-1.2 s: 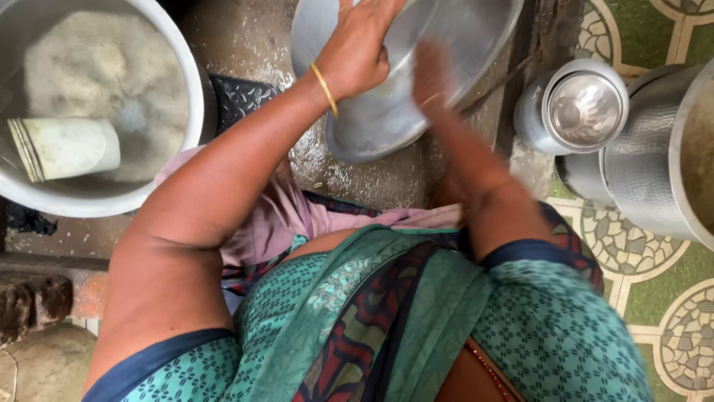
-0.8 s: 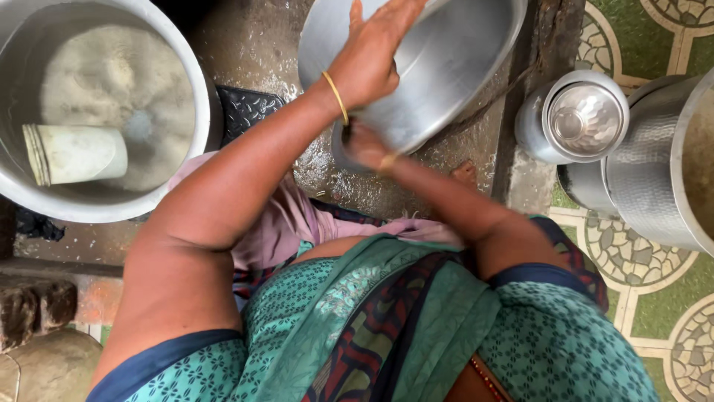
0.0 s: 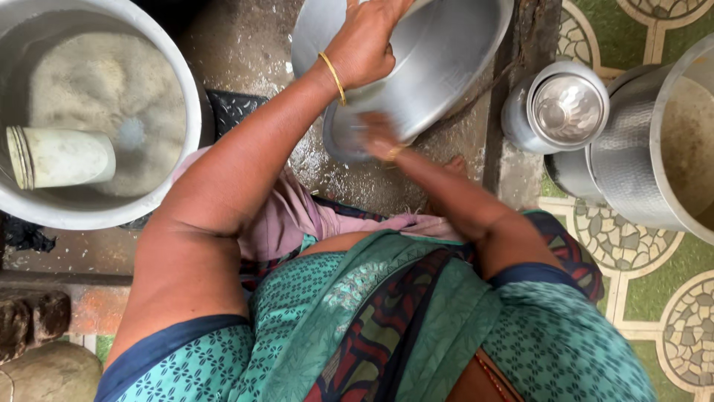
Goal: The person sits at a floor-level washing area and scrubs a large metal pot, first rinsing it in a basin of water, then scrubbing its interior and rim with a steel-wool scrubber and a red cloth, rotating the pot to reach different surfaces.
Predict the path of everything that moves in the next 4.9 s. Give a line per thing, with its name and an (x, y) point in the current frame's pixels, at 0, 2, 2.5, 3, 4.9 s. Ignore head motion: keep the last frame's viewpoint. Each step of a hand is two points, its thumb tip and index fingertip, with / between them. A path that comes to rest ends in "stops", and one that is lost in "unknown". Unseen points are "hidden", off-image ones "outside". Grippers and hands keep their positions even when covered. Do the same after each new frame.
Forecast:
large aluminium pot: (402, 61) (419, 51) (404, 53) (390, 55) (385, 32)
steel-wool scrubber: (355, 134) (374, 120) (405, 115) hidden outside
left hand: (379, 47)/outside (400, 41)/outside unknown
right hand: (355, 122)/(349, 108) (374, 119)/(370, 92) (394, 106)/(386, 94) (411, 56)/(411, 20) outside

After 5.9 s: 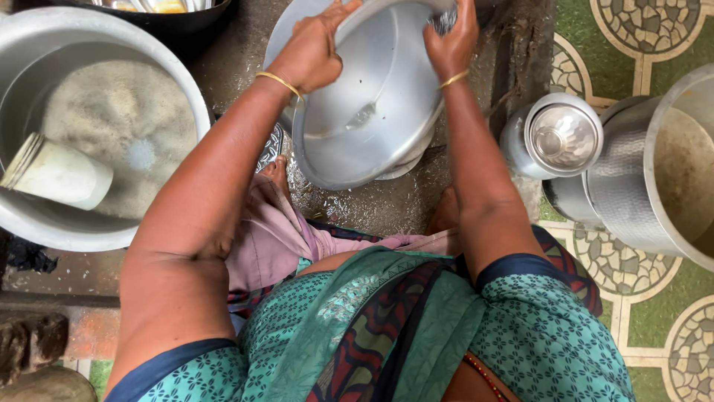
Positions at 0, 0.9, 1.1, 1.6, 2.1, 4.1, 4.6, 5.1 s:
large aluminium pot: (363, 87) (372, 82) (374, 85) (371, 89) (368, 94) (366, 88) (363, 71) (357, 72)
left hand: (328, 59)/(360, 4) (329, 46)/(331, 38) (330, 55)/(340, 26) (321, 51)/(333, 22) (324, 57)/(320, 55) (386, 74)/(418, 30) (370, 75)/(401, 33) (356, 76)/(389, 37)

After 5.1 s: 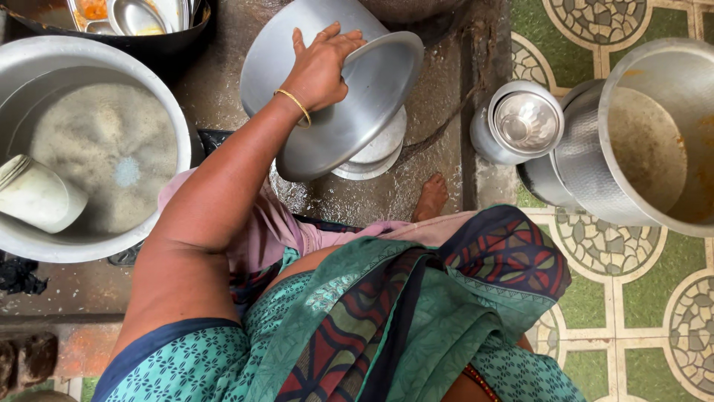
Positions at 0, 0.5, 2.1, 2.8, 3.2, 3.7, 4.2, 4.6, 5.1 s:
large aluminium pot: (332, 80) (332, 84) hidden (372, 92) (363, 88) (361, 85) (363, 87) (371, 86) (375, 89)
red mesh scrubbing cloth: hidden hidden (365, 158) hidden hidden hidden (367, 95) (364, 108) (360, 127)
right hand: (492, 207)/(495, 219) (540, 210)/(558, 224) (330, 161)/(326, 144) (315, 62)/(331, 49) (288, 85)/(303, 62) (306, 129)/(312, 93) (361, 71)/(378, 61) (296, 112)/(300, 82) (342, 106)/(350, 74)

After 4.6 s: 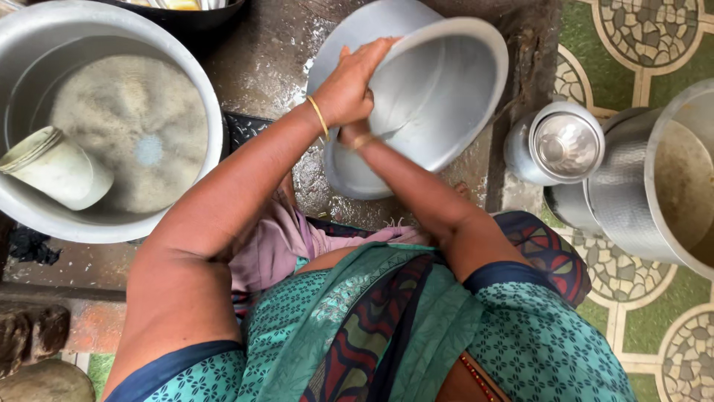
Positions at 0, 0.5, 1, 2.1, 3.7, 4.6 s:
large aluminium pot: (407, 95) (411, 99) (414, 97) (406, 105) (380, 137) (406, 101)
steel-wool scrubber: hidden hidden hidden (503, 44) (469, 73) (461, 39)
red mesh scrubbing cloth: (392, 110) (385, 130) (412, 117) (466, 69) (436, 102) (434, 61)
left hand: (361, 88)/(394, 37) (380, 94)/(418, 43) (391, 103)/(424, 51) (374, 91)/(420, 39) (337, 99)/(369, 53) (354, 99)/(398, 39)
right hand: (322, 109)/(329, 78) (369, 106)/(381, 74) (373, 110)/(392, 82) (478, 49)/(505, 28) (439, 77)/(458, 62) (457, 41)/(487, 3)

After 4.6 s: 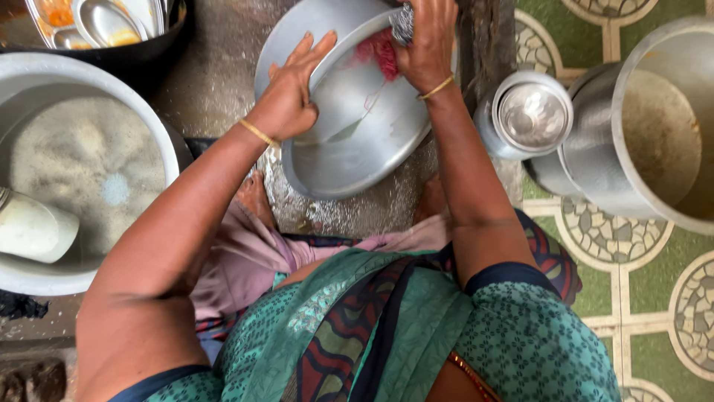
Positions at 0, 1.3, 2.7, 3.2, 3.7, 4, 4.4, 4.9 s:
large aluminium pot: (357, 98) (335, 96) (346, 92) (342, 94) (346, 93) (349, 92) (343, 86) (343, 85)
steel-wool scrubber: (402, 25) (363, 119) hidden hidden hidden hidden (383, 77) (375, 86)
red mesh scrubbing cloth: (379, 53) (349, 142) (313, 157) (344, 97) (349, 94) (352, 92) (356, 90) (350, 106)
left hand: (305, 107)/(335, 39) (291, 74)/(308, 22) (310, 91)/(333, 38) (307, 94)/(318, 34) (305, 96)/(328, 37) (311, 99)/(335, 44) (307, 86)/(322, 25) (307, 87)/(329, 34)
right hand: (399, 27)/outside (356, 122)/(366, 101) (313, 159)/(306, 146) (335, 74)/(352, 54) (265, 81)/(258, 50) (319, 35)/(337, 26) (351, 105)/(363, 74) (343, 121)/(359, 100)

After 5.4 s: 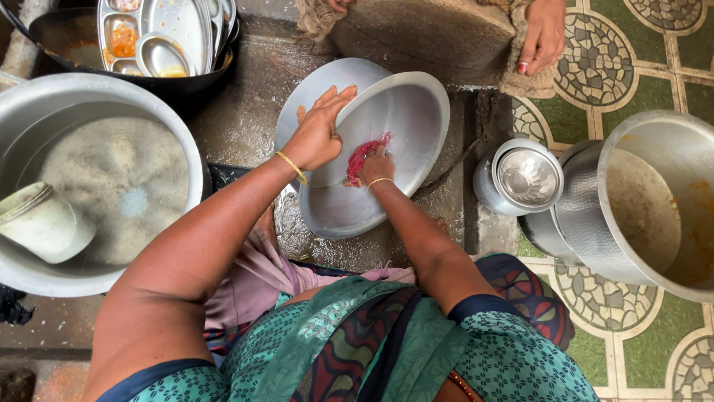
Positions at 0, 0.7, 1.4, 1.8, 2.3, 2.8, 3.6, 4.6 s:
large aluminium pot: (364, 143) (364, 147) (365, 148) (362, 144) (356, 135) (367, 142) (344, 137) (345, 138)
red mesh scrubbing cloth: (363, 159) (361, 160) (362, 160) (361, 160) (351, 168) (370, 122) (368, 152) (329, 198)
left hand: (329, 140)/(355, 97) (334, 149)/(365, 111) (338, 151)/(370, 115) (345, 140)/(361, 103) (315, 115)/(332, 74) (335, 132)/(358, 86) (347, 126)/(365, 80) (351, 132)/(366, 85)
right hand: (355, 169)/(372, 152) (351, 174)/(372, 154) (352, 175)/(372, 154) (352, 174)/(372, 153) (335, 199)/(352, 177) (369, 108)/(394, 78) (366, 160)/(373, 139) (325, 207)/(330, 189)

